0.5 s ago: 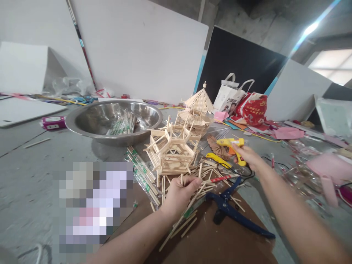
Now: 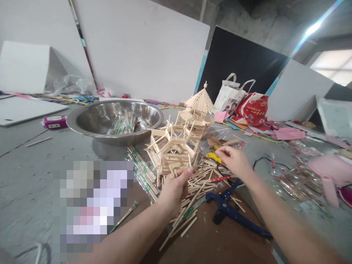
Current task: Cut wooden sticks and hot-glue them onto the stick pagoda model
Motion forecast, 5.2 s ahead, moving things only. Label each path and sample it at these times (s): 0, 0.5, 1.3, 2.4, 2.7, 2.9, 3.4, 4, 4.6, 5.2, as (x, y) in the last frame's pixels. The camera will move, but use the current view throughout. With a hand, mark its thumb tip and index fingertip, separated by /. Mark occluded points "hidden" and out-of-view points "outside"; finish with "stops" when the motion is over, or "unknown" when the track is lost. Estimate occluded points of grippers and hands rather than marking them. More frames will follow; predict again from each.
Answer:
short wooden stick: (190, 161) (193, 164) (190, 149) (190, 149) (190, 149) (190, 149) (190, 149) (190, 149) (190, 149) hidden
left hand: (192, 169)/(193, 176) (196, 170)/(200, 178) (185, 170)/(183, 155) (184, 170)/(183, 155) (184, 170)/(183, 155) (183, 170)/(183, 155) (183, 170)/(183, 155) (182, 171)/(186, 160) (181, 181)/(192, 171) (188, 192)/(197, 186)
right hand: (217, 154)/(217, 155) (198, 173)/(200, 169) (197, 156)/(191, 149) (196, 155)/(189, 148) (197, 155)/(189, 148) (196, 155)/(189, 148) (195, 154)/(188, 149) (203, 146)/(198, 144) (199, 148)/(193, 140) (199, 152)/(197, 141)

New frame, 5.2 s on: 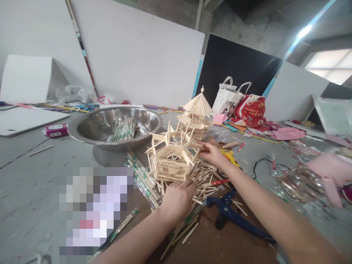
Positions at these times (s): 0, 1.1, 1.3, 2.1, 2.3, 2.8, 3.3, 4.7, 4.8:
yellow hot glue gun: (228, 155) (228, 155) (223, 153) (238, 142) (227, 146) (209, 153) (207, 154) (211, 156) (211, 156)
left hand: (188, 197)/(198, 190) (191, 186)/(188, 182) (197, 183)/(194, 185) (201, 187)/(198, 198) (200, 188)/(201, 194) (203, 192)/(200, 197) stops
right hand: (199, 155)/(196, 145) (197, 167)/(192, 156) (223, 152)/(222, 151) (231, 151)/(227, 151) (223, 158)/(219, 154) (204, 163)/(203, 159) (202, 163)/(200, 158) (206, 166)/(203, 162) (206, 167)/(203, 162)

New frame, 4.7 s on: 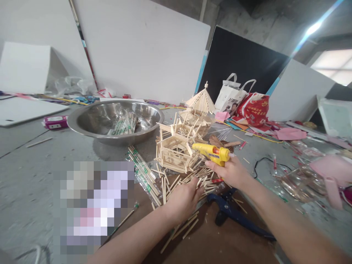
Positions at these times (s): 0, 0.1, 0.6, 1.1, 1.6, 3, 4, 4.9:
yellow hot glue gun: (213, 153) (214, 153) (216, 156) (218, 159) (221, 163) (228, 151) stops
short wooden stick: hidden hidden hidden hidden hidden (197, 164) (205, 153) (191, 148)
left hand: (202, 188)/(200, 192) (202, 188)/(200, 192) (202, 188)/(199, 191) (202, 188)/(200, 191) (202, 189)/(200, 191) (196, 171)/(197, 186) (194, 176)/(198, 175) (188, 172)/(187, 158)
right hand: (208, 163)/(205, 159) (208, 164)/(205, 159) (211, 168)/(209, 164) (212, 170)/(211, 168) (215, 172)/(211, 169) (229, 145)/(231, 152) (206, 154)/(203, 157) (195, 152)/(191, 144)

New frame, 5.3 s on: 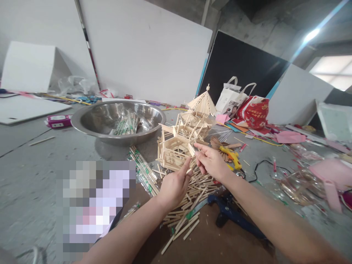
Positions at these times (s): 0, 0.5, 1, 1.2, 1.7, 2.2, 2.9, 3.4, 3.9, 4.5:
left hand: (189, 173)/(189, 159) (190, 173)/(189, 158) (189, 173)/(189, 159) (189, 173)/(189, 158) (190, 174)/(193, 169) (190, 181)/(196, 172) (177, 172)/(178, 172) (175, 183)/(177, 183) (207, 187)/(200, 194) (205, 190)/(203, 199)
right hand: (195, 153)/(192, 144) (195, 153)/(193, 144) (194, 154)/(193, 144) (195, 154)/(193, 144) (209, 143)/(205, 141) (208, 147)/(203, 143) (203, 161)/(198, 149) (205, 168)/(199, 160) (234, 160)/(235, 163) unknown

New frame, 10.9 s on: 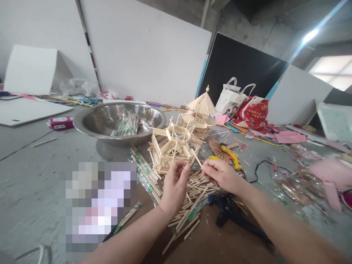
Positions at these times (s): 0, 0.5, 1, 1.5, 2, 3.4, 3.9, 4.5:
short wooden stick: (196, 158) (190, 151) stops
left hand: (190, 166)/(189, 167) (192, 172)/(182, 153) (191, 172)/(183, 152) (190, 173)/(185, 153) (189, 174)/(185, 154) (183, 169)/(182, 150) (183, 170)/(183, 154) (184, 172)/(186, 156)
right hand: (202, 168)/(206, 178) (195, 157)/(199, 165) (194, 157)/(198, 165) (194, 158)/(199, 166) (194, 157)/(199, 166) (193, 156)/(201, 165) stops

